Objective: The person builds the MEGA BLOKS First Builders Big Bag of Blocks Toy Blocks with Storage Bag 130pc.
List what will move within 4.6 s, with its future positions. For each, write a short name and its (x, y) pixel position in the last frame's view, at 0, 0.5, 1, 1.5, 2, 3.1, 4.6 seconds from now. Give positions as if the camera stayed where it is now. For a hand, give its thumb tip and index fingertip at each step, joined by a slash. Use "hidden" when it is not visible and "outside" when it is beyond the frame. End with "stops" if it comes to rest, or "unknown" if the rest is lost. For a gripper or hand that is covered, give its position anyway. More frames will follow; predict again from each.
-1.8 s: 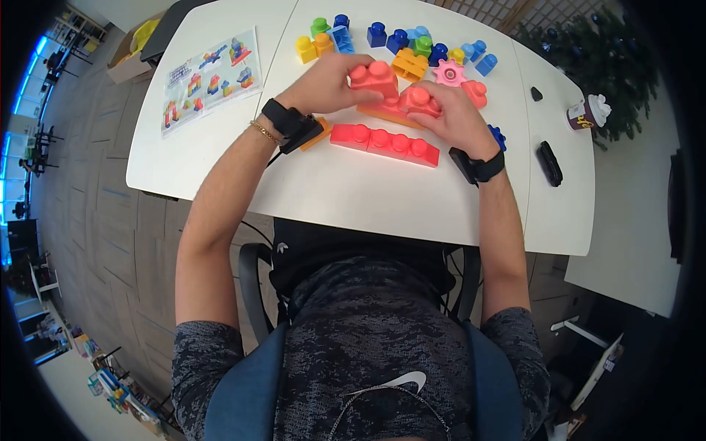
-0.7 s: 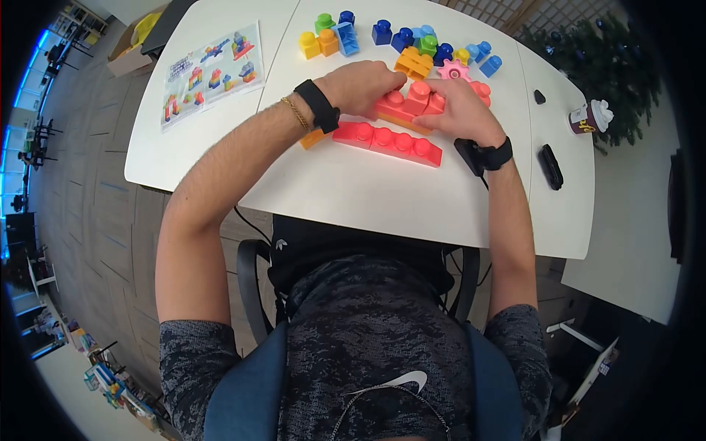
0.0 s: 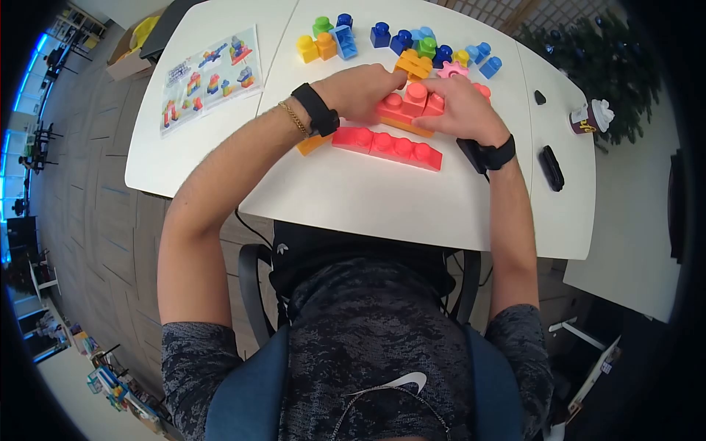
coral two-stud block: hidden (351, 106) (351, 106) (351, 106) (351, 106) (342, 99) (386, 106)
coral two-stud block: (421, 100) (419, 100) (432, 85) (441, 66) (459, 128) (461, 116) (406, 99)
long coral four-stud block: (397, 111) (399, 114) (404, 91) (400, 89) (392, 86) stops
left hand: (375, 114)/(397, 83) (378, 116)/(399, 87) (388, 109)/(401, 72) (400, 91)/(402, 66) (327, 115)/(338, 74) (346, 107)/(347, 87) (397, 125)/(397, 84)
right hand: (418, 120)/(419, 92) (417, 121)/(420, 93) (427, 103)/(427, 75) (428, 79)/(435, 53) (452, 141)/(460, 119) (454, 127)/(461, 106) (396, 121)/(392, 79)

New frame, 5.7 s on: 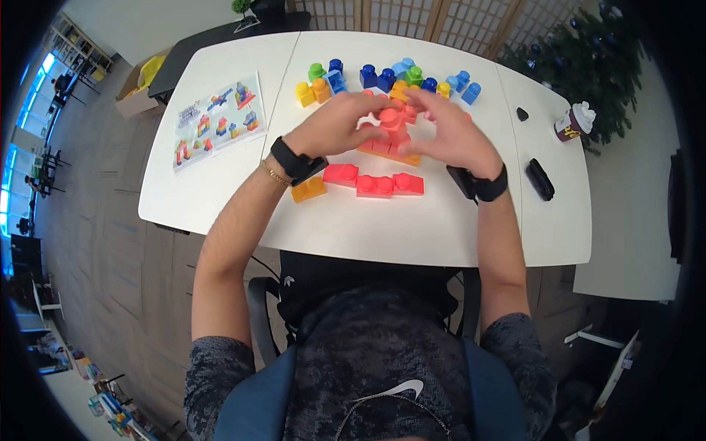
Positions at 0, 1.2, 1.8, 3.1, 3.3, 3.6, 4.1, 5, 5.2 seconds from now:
coral two-stud block: (394, 122) (400, 146) (405, 145) (397, 142) stops
long coral four-stud block: (380, 124) (380, 124) (386, 105) (387, 154) (388, 159) stops
long red base block with sloped ends: (375, 183) (385, 167) (385, 168) (385, 168) (380, 173) stops
left hand: (382, 131)/(395, 102) (369, 173)/(371, 134) (366, 167)/(361, 106) (380, 171)/(382, 133) (381, 155)/(385, 131) (382, 153)/(383, 133) (381, 157)/(382, 136) stops
right hand: (398, 149)/(402, 95) (390, 182)/(392, 133) (404, 116)/(406, 101) (391, 173)/(392, 131) (391, 172)/(393, 132) (387, 166)/(395, 132) (381, 169)/(392, 138) (381, 170)/(391, 134) (381, 170)/(389, 133)

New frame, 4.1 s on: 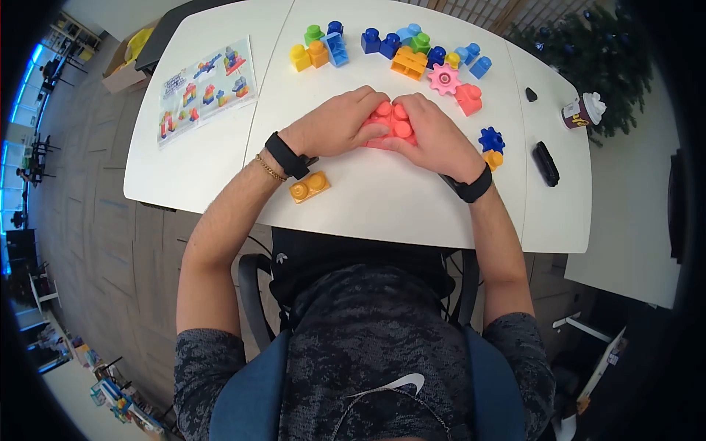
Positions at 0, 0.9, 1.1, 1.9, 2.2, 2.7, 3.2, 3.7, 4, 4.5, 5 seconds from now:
coral two-stud block: (402, 111) (400, 109) (401, 110) (413, 112) (413, 113) (421, 122) stops
long coral four-stud block: (393, 130) (394, 121) (394, 123) (393, 129) (395, 129) (404, 153) stops
orange two-stud block: (407, 67) (407, 67) (407, 67) (407, 67) (407, 67) (407, 67) (409, 67) (408, 74) (402, 55) (408, 83) (376, 101)
orange two-stud block: (413, 57) (413, 57) (413, 57) (413, 57) (413, 57) (413, 57) (414, 57) (416, 69) (416, 48) (428, 69) (428, 94)
left hand: (385, 128)/(386, 105) (382, 125)/(381, 109) (381, 124)/(383, 108) (350, 145)/(358, 94) (350, 143)/(359, 101) (343, 142)/(335, 89) (338, 143)/(305, 120) (342, 113)/(329, 74) (392, 90)/(395, 26) (405, 113)/(409, 37) (376, 126)/(372, 72)
right hand: (384, 141)/(398, 108) (384, 142)/(396, 103) (383, 142)/(394, 101) (421, 156)/(425, 94) (422, 155)/(420, 110) (442, 133)/(446, 75) (421, 70)/(423, 55) (408, 88)/(422, 62) (388, 73)/(408, 44) (409, 99)/(406, 39) (418, 117)/(429, 56)

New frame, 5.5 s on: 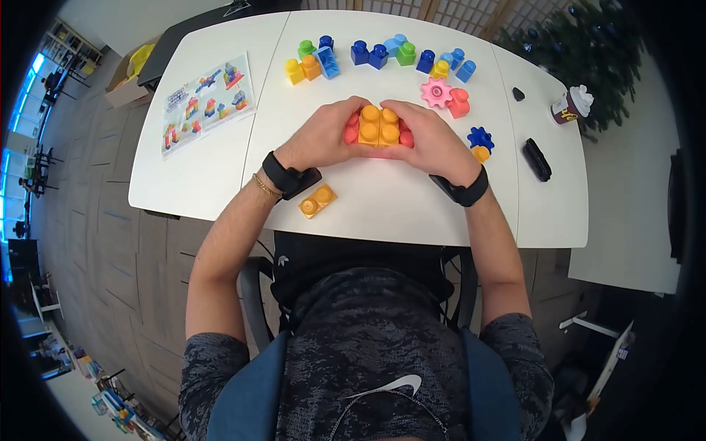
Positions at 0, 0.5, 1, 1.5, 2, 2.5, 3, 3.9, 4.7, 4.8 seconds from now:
flat orange two-stud block: (318, 201) (324, 199) (392, 101) (381, 114) stops
left hand: (373, 151)/(369, 108) (328, 211)/(318, 188) (376, 138)/(377, 80) (362, 145)/(372, 90) (366, 145)/(369, 96) (373, 148)/(369, 98) (374, 148)/(364, 100) (314, 88)/(303, 64) (324, 92)/(322, 53) (324, 94)/(322, 55)
right hand: (384, 151)/(384, 104) (396, 189)/(397, 158) (401, 118)/(405, 90) (387, 142)/(395, 93) (387, 145)/(393, 96) (378, 151)/(390, 105) (377, 152)/(391, 109) (460, 134)/(467, 113) (462, 156)/(471, 140) (458, 152)/(469, 135)

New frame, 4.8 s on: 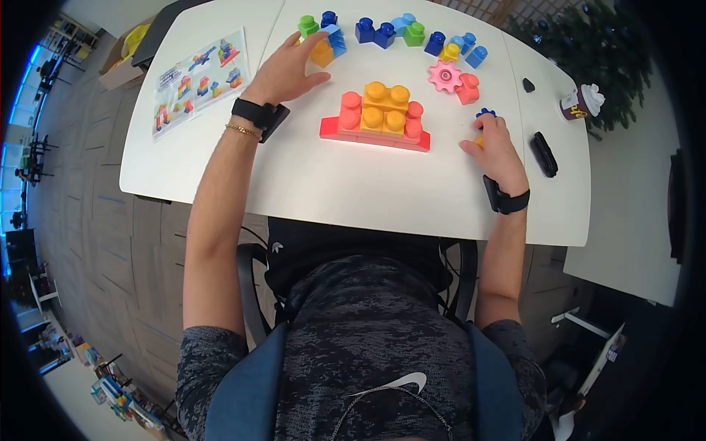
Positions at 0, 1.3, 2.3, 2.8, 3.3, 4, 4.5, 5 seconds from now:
light blue axle block: (335, 42) (335, 42) (340, 39) (351, 41) (396, 67) (406, 83) (387, 85) (340, 83)
dark blue gear: (487, 115) hidden (489, 118) (506, 91) (427, 71) (424, 92) (391, 114) (337, 110)
coral axle block: (468, 89) (463, 110) stops
left hand: (325, 72)/(325, 31) (323, 80)/(320, 48) (337, 47)/(318, 31) (347, 32)/(343, 13) (383, 57)/(399, 26) (394, 77)/(406, 53) (408, 112)/(385, 65) (357, 136)/(349, 62)
right hand: (466, 140)/(478, 123) (471, 103)/(475, 92) (488, 126)/(494, 111) (508, 98)/(515, 82) (433, 95)/(432, 64) (428, 104)/(433, 77) (418, 125)/(418, 73) (391, 117)/(395, 74)

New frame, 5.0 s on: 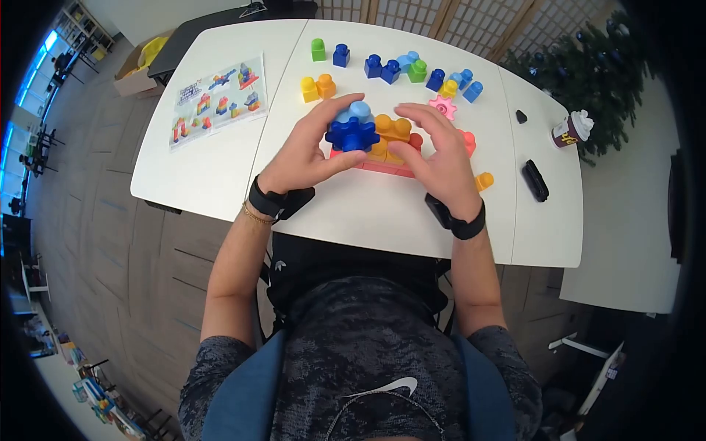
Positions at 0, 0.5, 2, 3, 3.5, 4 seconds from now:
light blue axle block: (354, 114) (361, 127) (373, 134) stops
dark blue gear: (352, 136) (358, 147) (368, 153) stops
pink gear: (442, 108) (442, 108) (442, 108) (450, 140) (404, 186) (403, 190)
left hand: (366, 159)/(362, 96) (369, 168)/(366, 107) (371, 172)/(375, 114) (374, 212)/(379, 212) (401, 198)/(409, 180) (393, 198)/(402, 180)
right hand: (395, 145)/(400, 107) (400, 162)/(407, 119) (395, 159)/(407, 114) (449, 145)/(453, 134) (405, 214)/(414, 205) (409, 206)/(421, 184)

